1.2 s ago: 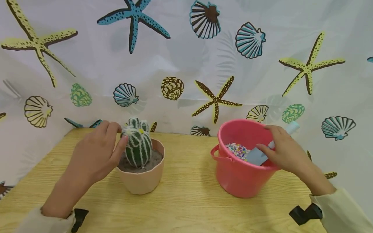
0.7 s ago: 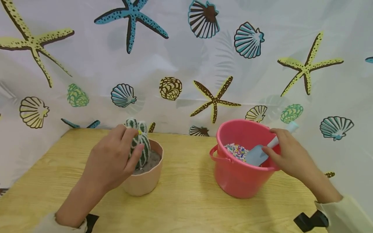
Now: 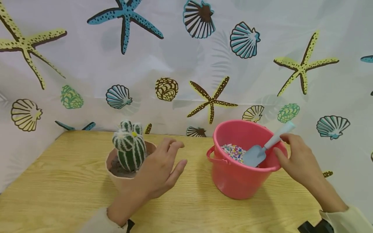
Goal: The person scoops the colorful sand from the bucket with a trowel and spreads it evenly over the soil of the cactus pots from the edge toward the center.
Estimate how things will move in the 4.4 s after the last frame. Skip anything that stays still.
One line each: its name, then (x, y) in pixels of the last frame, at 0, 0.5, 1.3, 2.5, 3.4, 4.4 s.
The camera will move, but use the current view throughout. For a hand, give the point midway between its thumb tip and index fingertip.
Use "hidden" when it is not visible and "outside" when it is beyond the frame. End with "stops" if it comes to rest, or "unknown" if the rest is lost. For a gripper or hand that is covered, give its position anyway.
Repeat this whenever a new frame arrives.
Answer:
light blue plastic trowel: (265, 148) (265, 148) (264, 147) (259, 139) (254, 138) (245, 140)
left hand: (177, 149) (195, 151) (208, 139) stops
right hand: (259, 141) (270, 137) (266, 123) (251, 117) (252, 117) (242, 120)

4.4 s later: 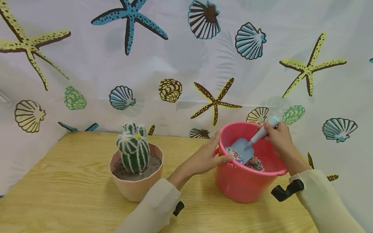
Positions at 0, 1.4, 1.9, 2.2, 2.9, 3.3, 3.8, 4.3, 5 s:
light blue plastic trowel: (251, 143) (251, 145) (256, 139) (260, 135) (260, 132) (256, 129) (243, 126) (234, 128) (223, 129)
left hand: (214, 141) (214, 140) (214, 140) (214, 141) (202, 145) (188, 145) (176, 149) (165, 156) (140, 165)
right hand: (247, 121) (248, 123) (254, 121) (261, 117) (262, 116) (260, 113) (250, 112) (242, 112) (233, 114)

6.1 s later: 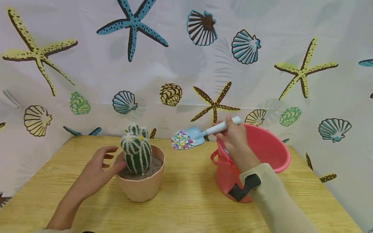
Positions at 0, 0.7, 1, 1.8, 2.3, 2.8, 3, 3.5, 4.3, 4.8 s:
light blue plastic trowel: (204, 133) (195, 134) (191, 136) (185, 139) (183, 143) (182, 144) (182, 143) (179, 142) (180, 138) (182, 135)
left hand: (119, 150) (122, 154) (122, 156) stops
right hand: (214, 117) (206, 117) (202, 117) (194, 120) (191, 123) (189, 123) (189, 121) (185, 118) (183, 114) (185, 111)

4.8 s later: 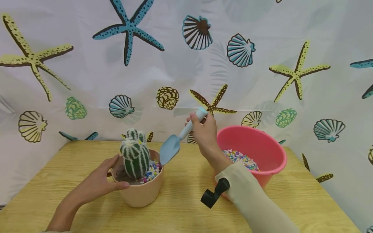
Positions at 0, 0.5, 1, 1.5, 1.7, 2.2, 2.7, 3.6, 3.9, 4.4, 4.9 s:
light blue plastic trowel: (180, 138) (188, 134) (202, 131) (216, 128) (223, 128) (236, 126) (245, 127) (257, 136) (260, 139) stops
left hand: (121, 162) (120, 165) (120, 171) (134, 178) (143, 178) (162, 168) (176, 162) (191, 150) (196, 148) (207, 147) (214, 147)
right hand: (182, 114) (195, 112) (209, 110) (224, 109) (230, 108) (245, 107) (254, 108) (259, 113) (260, 116) (260, 117) (252, 119)

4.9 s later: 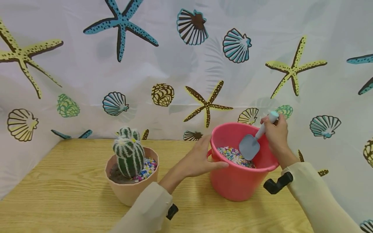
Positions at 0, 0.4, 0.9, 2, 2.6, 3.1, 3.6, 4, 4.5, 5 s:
light blue plastic trowel: (256, 138) (255, 138) (254, 140) (249, 147) (251, 143) (248, 137) (246, 137) (239, 139) (244, 140) (239, 145)
right hand: (248, 116) (245, 116) (240, 119) (245, 121) (250, 119) (246, 116) (237, 117) (237, 116) (236, 119) (240, 120)

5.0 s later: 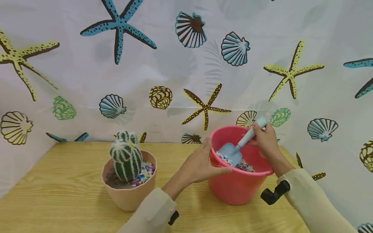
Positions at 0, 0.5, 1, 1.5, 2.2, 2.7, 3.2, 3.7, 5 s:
light blue plastic trowel: (238, 148) (241, 147) (243, 145) (244, 142) (245, 139) (247, 139) (247, 139) (245, 135) (221, 136)
right hand: (238, 122) (241, 124) (244, 125) (247, 124) (250, 122) (252, 120) (251, 123) (250, 118) (230, 119)

